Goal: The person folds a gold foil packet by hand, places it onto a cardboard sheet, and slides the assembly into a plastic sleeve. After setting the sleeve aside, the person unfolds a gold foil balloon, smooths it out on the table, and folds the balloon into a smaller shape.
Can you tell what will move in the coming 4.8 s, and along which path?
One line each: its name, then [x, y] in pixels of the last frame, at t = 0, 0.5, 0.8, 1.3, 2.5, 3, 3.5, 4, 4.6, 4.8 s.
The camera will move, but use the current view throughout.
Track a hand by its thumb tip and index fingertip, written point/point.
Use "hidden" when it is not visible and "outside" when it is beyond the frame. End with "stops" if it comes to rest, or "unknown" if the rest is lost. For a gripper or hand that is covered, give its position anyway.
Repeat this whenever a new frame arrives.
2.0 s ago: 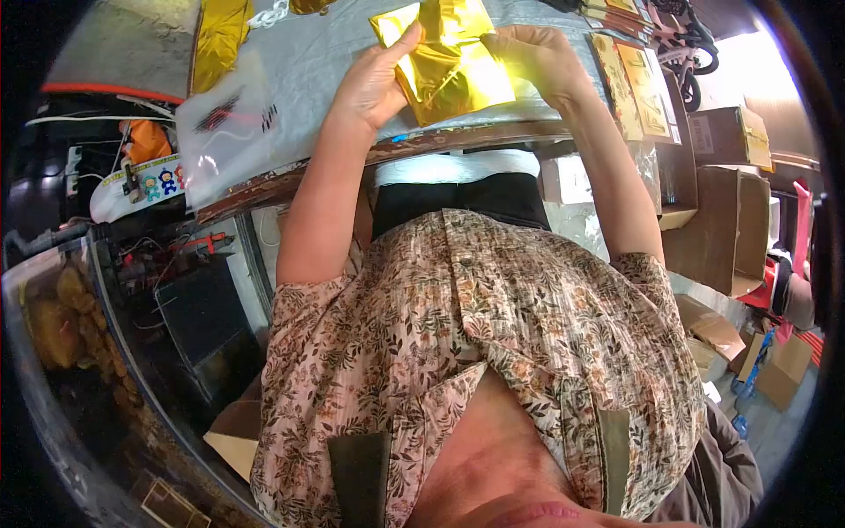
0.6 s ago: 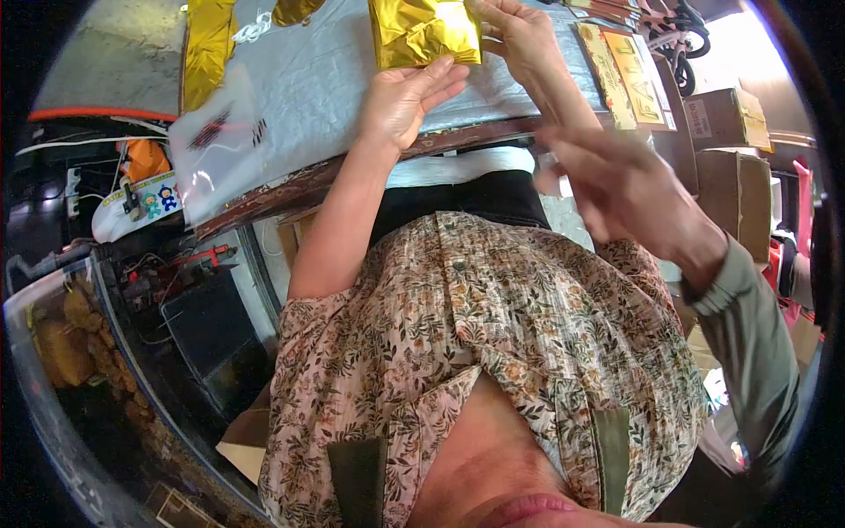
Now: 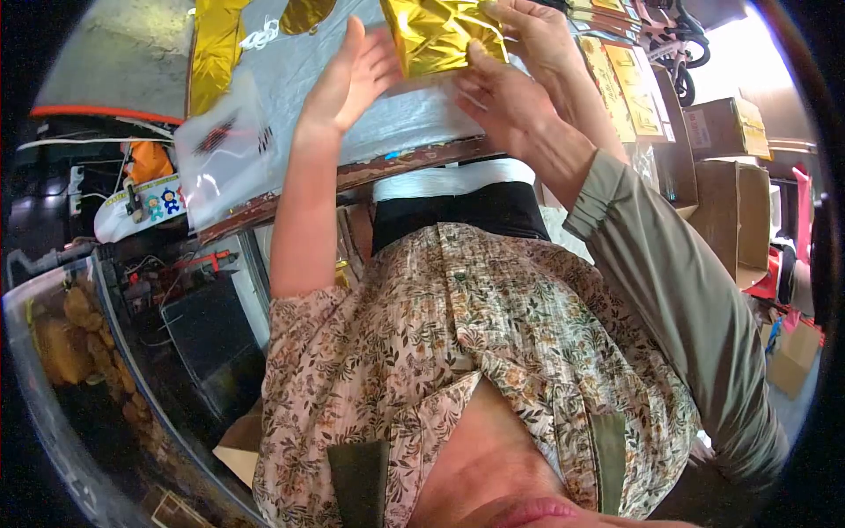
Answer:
folded gold foil packet: [444, 29] [468, 65] [474, 68] [490, 32] [499, 34] [522, 39] [734, 132] [705, 126] [714, 130] [650, 74]
cardboard sheet: hidden hidden hidden hidden hidden hidden outside outside outside [447, 34]
left hand: [359, 25]/[391, 29] outside [474, 40]/[471, 33] [468, 20]/[464, 15] [470, 56]/[472, 40] [468, 53]/[473, 34] [590, 13]/[587, 9] [597, 15]/[585, 10] outside outside
right hand: [467, 50]/[454, 58] [507, 45]/[498, 45] [516, 60]/[510, 67] [602, 28]/[575, 18] [516, 59]/[511, 51] [546, 68]/[538, 58] [728, 164]/[726, 149] [708, 156]/[705, 142] [713, 164]/[711, 148] [657, 117]/[649, 99]

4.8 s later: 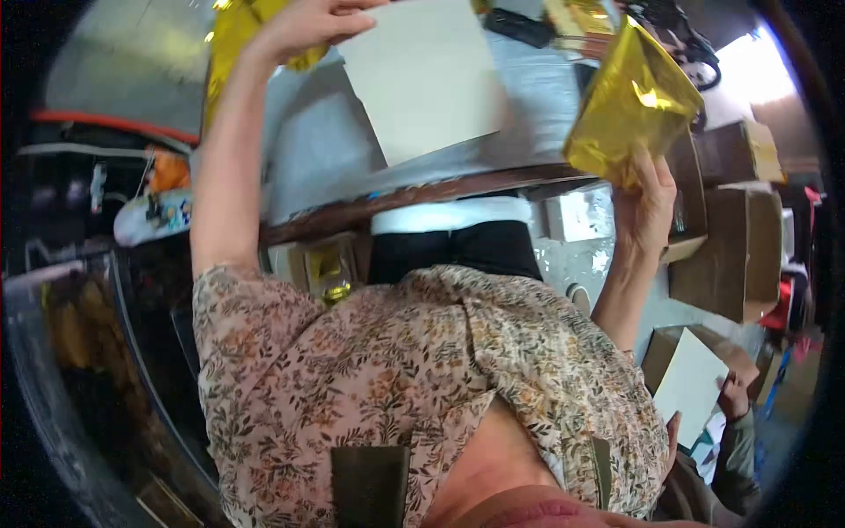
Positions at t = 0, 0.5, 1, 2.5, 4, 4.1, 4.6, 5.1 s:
folded gold foil packet: [631, 103] [407, 44] [397, 58] [395, 61] [407, 70] [410, 70] hidden hidden
cardboard sheet: [422, 77] [407, 114] [402, 111] [397, 112] stops
left hand: [376, 19]/[380, 7] [335, 61]/[347, 61] [351, 95]/[354, 89] [351, 103]/[351, 102] [355, 111]/[352, 108] [355, 110]/[351, 107] [352, 110]/[346, 112] [354, 121]/[353, 119]
right hand: [638, 150]/[632, 131] [422, 40]/[425, 36] [417, 41]/[412, 36] [417, 40]/[411, 36] [412, 40]/[407, 43] stops

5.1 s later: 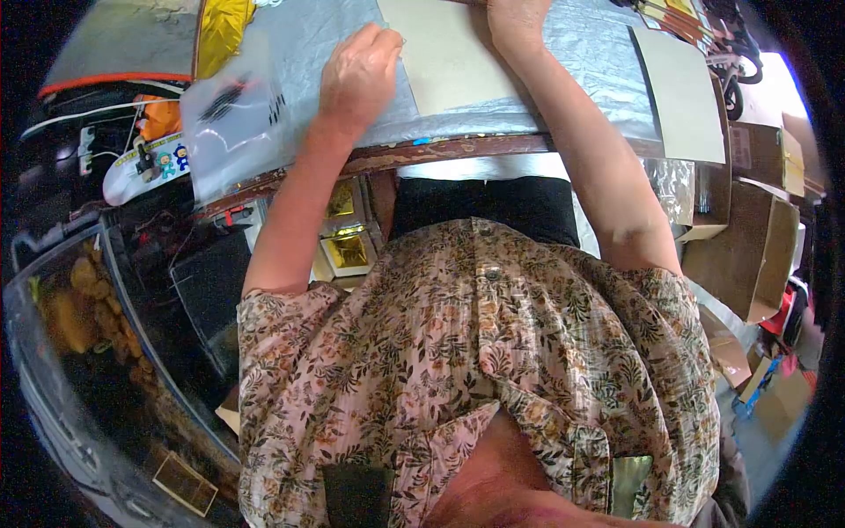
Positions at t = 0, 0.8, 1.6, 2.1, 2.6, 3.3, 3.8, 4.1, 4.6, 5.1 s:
left hand: [396, 49]/[395, 47] [396, 60]/[393, 56] [382, 203]/[365, 219] [381, 23]/outside [372, 1]/outside [367, 3]/outside [378, 14]/[365, 3] [386, 16]/[370, 2] [374, 16]/[354, 5] [384, 35]/[365, 52]

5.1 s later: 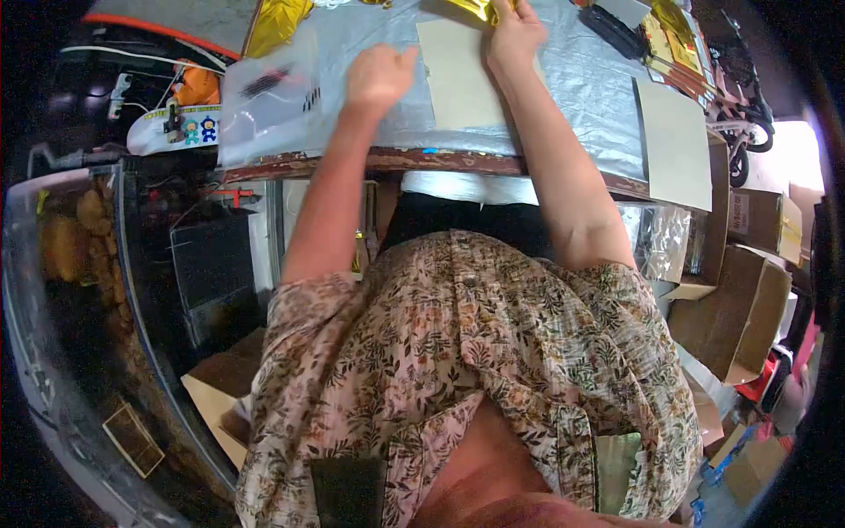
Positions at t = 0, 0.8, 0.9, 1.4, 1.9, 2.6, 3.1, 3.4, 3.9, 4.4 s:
folded gold foil packet: [475, 7] [499, 9] [498, 10] [471, 30] [467, 35] [479, 46] [477, 36] [483, 30] [498, 67] [483, 71]
left hand: [417, 55]/[399, 67] [446, 35]/[445, 39] [437, 47]/[438, 46] [432, 66]/[440, 54] [433, 68]/[441, 58] [433, 72]/[435, 66] [416, 72]/[424, 73] [379, 183]/[373, 180] [444, 121]/[417, 37] [442, 106]/[421, 31]
right hand: outside outside outside [505, 21]/[498, 16] [501, 22]/[494, 17] [502, 18]/[494, 12] [507, 20]/[499, 10] [510, 19]/[503, 8] [526, 76]/[520, 83] [509, 81]/[507, 85]

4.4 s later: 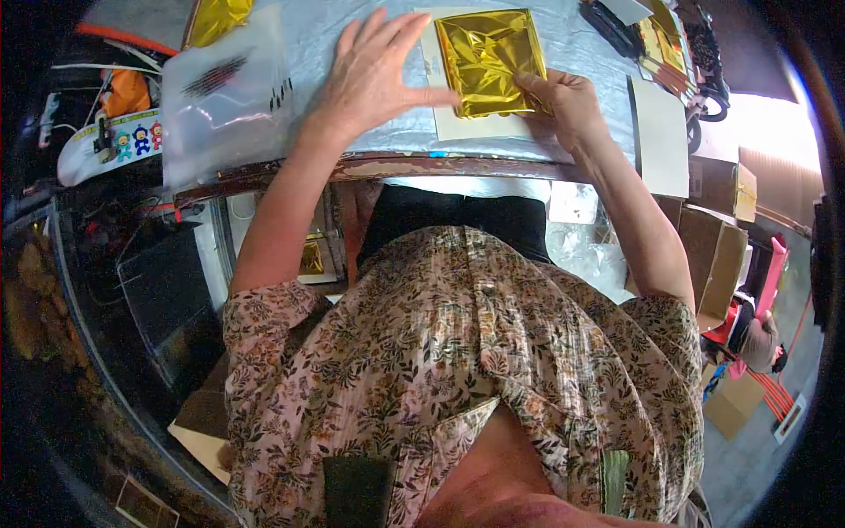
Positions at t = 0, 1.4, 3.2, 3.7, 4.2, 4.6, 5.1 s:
folded gold foil packet: [490, 62] [492, 72] hidden [494, 82] stops
left hand: [450, 101]/[429, 13] [494, 93]/[499, 26] unknown
right hand: [519, 76]/[515, 80] [522, 94]/[516, 46] unknown

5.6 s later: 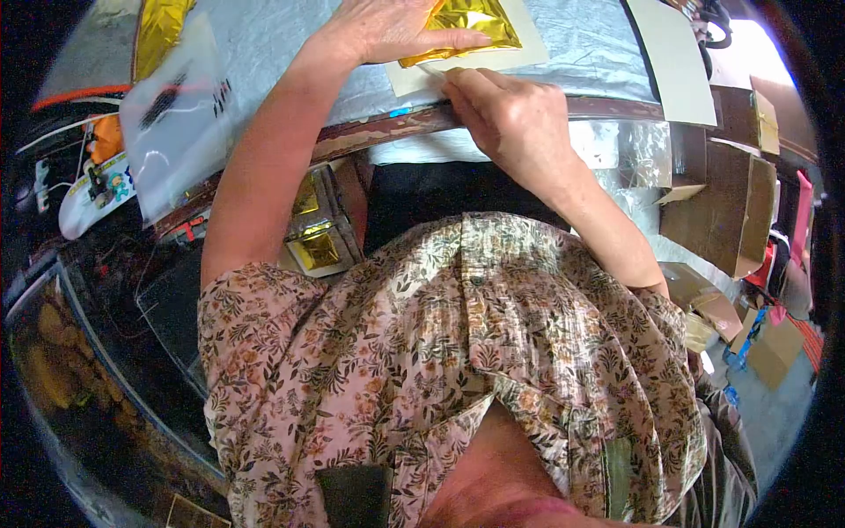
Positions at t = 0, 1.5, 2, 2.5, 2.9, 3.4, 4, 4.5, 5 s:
folded gold foil packet: [458, 22] [457, 6] [450, 11] [457, 5] [455, 9] [451, 13] [448, 3] stops
cardboard sheet: [459, 33] [459, 33] [459, 33] [459, 33] [459, 33] [459, 33] [459, 33] [447, 19] [459, 14]
thin white stick tool: [440, 78] [538, 61] [490, 61] hidden hidden hidden hidden hidden hidden
left hand: [476, 39]/outside [481, 42]/outside [481, 39]/outside [482, 42]/outside [480, 44]/outside [477, 43]/outside [463, 52]/outside [456, 60]/outside [459, 65]/outside
right hand: [455, 95]/[460, 88] [563, 79]/[560, 69] [512, 80]/[507, 66] [610, 26]/[607, 18] outside [500, 45]/outside [504, 56]/outside [500, 9]/outside outside

